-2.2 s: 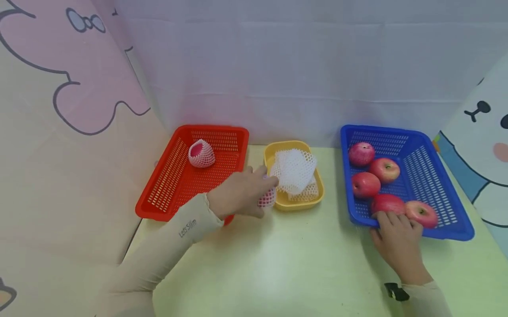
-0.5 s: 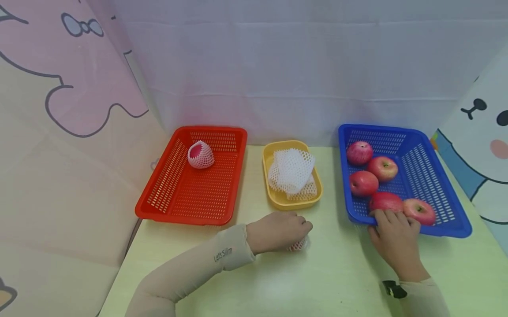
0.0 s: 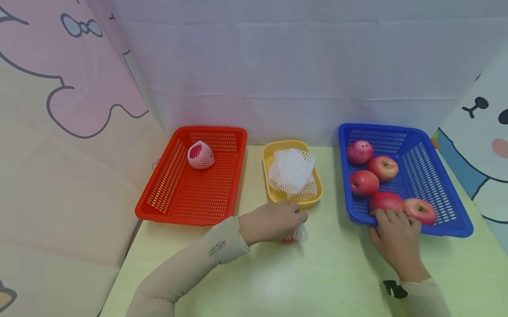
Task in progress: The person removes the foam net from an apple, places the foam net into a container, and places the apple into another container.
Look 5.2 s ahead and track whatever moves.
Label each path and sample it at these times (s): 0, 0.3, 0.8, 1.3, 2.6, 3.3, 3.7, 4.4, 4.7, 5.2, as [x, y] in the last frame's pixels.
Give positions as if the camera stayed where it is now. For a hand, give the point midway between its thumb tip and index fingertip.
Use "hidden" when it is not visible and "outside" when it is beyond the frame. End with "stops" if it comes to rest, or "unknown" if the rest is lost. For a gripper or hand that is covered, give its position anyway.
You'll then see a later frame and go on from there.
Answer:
red apple: [290, 236] [288, 227] [280, 221] [280, 221] [286, 224] [304, 229] [359, 195] [372, 190] [371, 188] [381, 196]
white foam net: [298, 232] [298, 215] [299, 180] [295, 181] [286, 179] stops
left hand: [296, 227] [302, 209] [302, 177] [297, 184] [291, 225] [311, 232] [363, 199] [375, 190] [369, 189] [318, 196]

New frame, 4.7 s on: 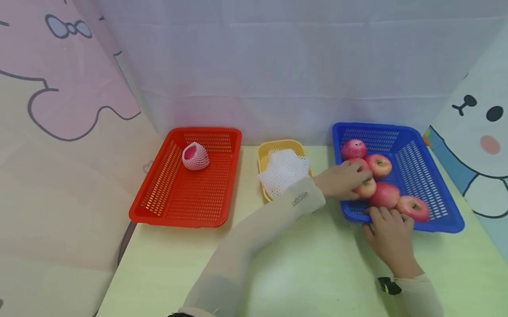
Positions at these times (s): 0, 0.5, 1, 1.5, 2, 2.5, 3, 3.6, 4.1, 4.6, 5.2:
red apple: [365, 187] [375, 194] stops
red apple: [194, 156] [194, 156] [194, 156] [197, 159] [199, 157] [202, 156] [239, 187] [288, 236] [288, 241] [282, 240] [279, 258]
white foam net: [197, 158] [197, 158] [197, 158] [199, 162] [202, 158] [205, 156] [242, 188] [291, 237] [292, 242] [285, 240] [289, 221]
left hand: [364, 187] [314, 195] [266, 195] [209, 149] [203, 153] [207, 155] [246, 189] [292, 239] [291, 236] [289, 227] [296, 207]

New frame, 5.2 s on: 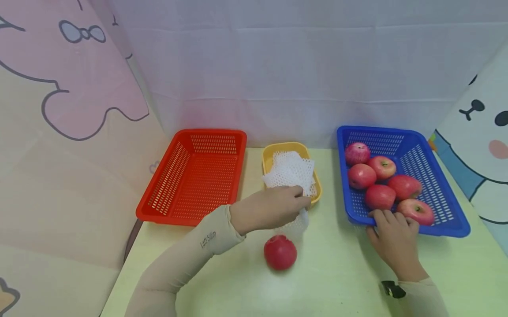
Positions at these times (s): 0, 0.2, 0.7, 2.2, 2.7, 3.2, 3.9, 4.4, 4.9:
red apple: [280, 253] [280, 253] [280, 253] [280, 253] [280, 253] [288, 266] [333, 216] [370, 190] [366, 199]
white foam net: [294, 223] [293, 197] [295, 159] [285, 142] [276, 144] stops
left hand: [300, 209] [299, 187] [295, 138] [290, 153] [299, 248] [295, 278] [337, 227] [378, 194] [367, 196]

